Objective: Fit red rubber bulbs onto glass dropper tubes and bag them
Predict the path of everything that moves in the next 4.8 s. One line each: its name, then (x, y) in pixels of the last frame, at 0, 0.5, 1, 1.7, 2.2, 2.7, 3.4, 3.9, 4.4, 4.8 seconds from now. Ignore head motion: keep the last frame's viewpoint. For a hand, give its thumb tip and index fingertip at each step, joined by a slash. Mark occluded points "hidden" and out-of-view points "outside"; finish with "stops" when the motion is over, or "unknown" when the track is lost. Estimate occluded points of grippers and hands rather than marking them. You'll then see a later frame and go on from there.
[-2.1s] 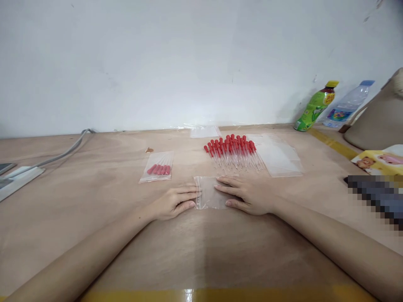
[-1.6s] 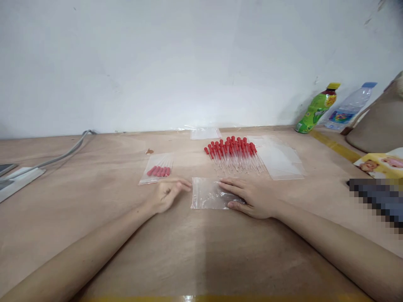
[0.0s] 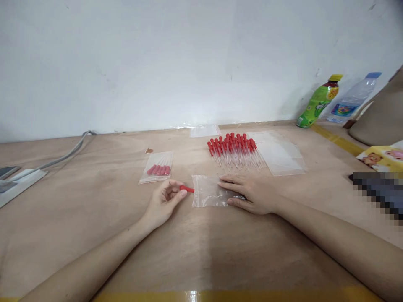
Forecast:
glass dropper with red bulb: (197, 192) (215, 195) (212, 201) (212, 205) stops
glass dropper with red bulb: (213, 152) (213, 152) (213, 152) (213, 152) (209, 153) (166, 182) (200, 197) (209, 196) (214, 201) (212, 200)
left hand: (187, 192)/(183, 186) (203, 198)/(200, 194) (200, 204)/(203, 201) (202, 153)/(201, 154) (206, 142)/(203, 141) (155, 177)/(150, 173) (191, 200)/(192, 194) (194, 195)/(194, 194) (192, 204)/(201, 200) (184, 176)/(185, 175)
right hand: (231, 202)/(219, 185) (230, 204)/(218, 185) (240, 209)/(225, 186) (238, 208)/(224, 187) stops

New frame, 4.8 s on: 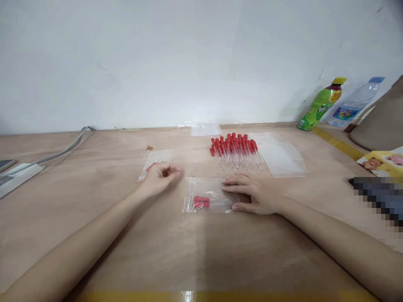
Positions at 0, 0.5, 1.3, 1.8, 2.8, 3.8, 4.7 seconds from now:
glass dropper with red bulb: hidden (216, 152) (169, 178) (185, 188) (204, 190) (213, 191) (213, 191)
left hand: (184, 175)/(184, 174) (215, 134)/(215, 134) (160, 169)/(157, 171) (173, 183)/(169, 181) (189, 192)/(189, 187) (183, 175)/(181, 173) (179, 146)/(175, 145)
right hand: (236, 211)/(222, 190) (234, 210)/(221, 190) (235, 209)/(222, 190) (235, 208)/(222, 190) (234, 209)/(221, 191) (234, 204)/(223, 190) (233, 202)/(222, 190)

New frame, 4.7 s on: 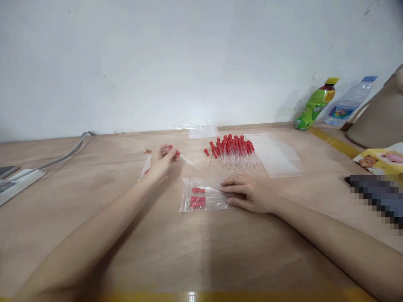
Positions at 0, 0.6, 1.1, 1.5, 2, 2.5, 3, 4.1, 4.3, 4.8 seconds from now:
glass dropper with red bulb: (183, 157) (171, 179) (186, 186) (191, 188) (199, 189) (206, 185) (209, 183) (208, 189) stops
left hand: (177, 148)/(173, 147) (164, 176)/(157, 175) (179, 183)/(172, 179) (184, 188)/(178, 185) (185, 189)/(186, 187) (190, 194)/(191, 189) (187, 196)/(197, 182) (194, 188)/(199, 185) (192, 189)/(198, 185) (203, 155)/(200, 155)

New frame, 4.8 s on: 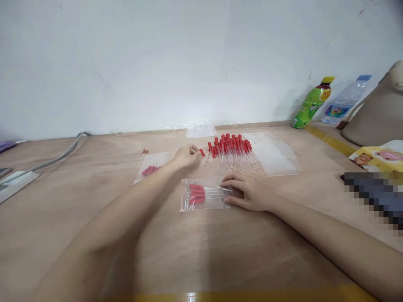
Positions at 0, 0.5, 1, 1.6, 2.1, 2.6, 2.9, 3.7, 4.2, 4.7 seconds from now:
glass dropper with red bulb: hidden (197, 157) (157, 180) (171, 179) (175, 178) (157, 184) (158, 186) (190, 181) (186, 186) (191, 188)
glass dropper with red bulb: (208, 159) (202, 163) (180, 174) stops
left hand: (201, 155)/(197, 155) (198, 153)/(196, 155) (143, 169)/(146, 168) (157, 177)/(157, 178) (163, 176)/(163, 174) (143, 184)/(143, 182) (144, 184)/(144, 182) (183, 183)/(181, 179) (183, 185)/(185, 186) (180, 188)/(179, 181)

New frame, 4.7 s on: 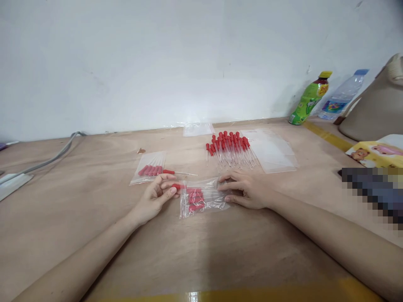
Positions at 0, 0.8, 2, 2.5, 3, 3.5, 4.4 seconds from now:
glass dropper with red bulb: (188, 187) (189, 187) (194, 185) (194, 185) (197, 188) (199, 185) (206, 188)
left hand: (177, 188)/(177, 180) (180, 192)/(184, 186) (182, 187)/(176, 188) (180, 186)/(177, 184) (184, 187)/(182, 187) (190, 187)/(183, 189) (188, 193)/(184, 187)
right hand: (228, 201)/(218, 192) (228, 195)/(220, 190) (228, 193)/(221, 188) (228, 191)/(222, 188) (228, 192)/(221, 189) (228, 192)/(221, 188) (228, 206)/(219, 188)

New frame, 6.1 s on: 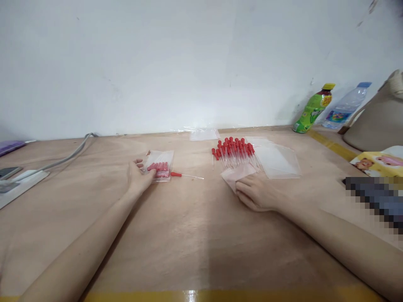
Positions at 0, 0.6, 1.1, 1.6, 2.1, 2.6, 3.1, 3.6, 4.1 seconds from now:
clear zip bag: (238, 176) (219, 204) (220, 200) (220, 198) (216, 196) (213, 195) (208, 192) (204, 189) (205, 181)
glass dropper with red bulb: (185, 175) (187, 175) (184, 195) (189, 196) (197, 194) (205, 195) (197, 190) (196, 188) (198, 179)
left hand: (156, 169)/(143, 160) (185, 174)/(184, 175) (178, 196)/(179, 196) (186, 197)/(187, 197) (191, 197)/(190, 192) (193, 195)/(194, 190) (187, 190)/(187, 189) (187, 187)/(185, 189) (190, 179)/(188, 177)
right hand: (240, 193)/(237, 195) (224, 216)/(214, 194) unknown

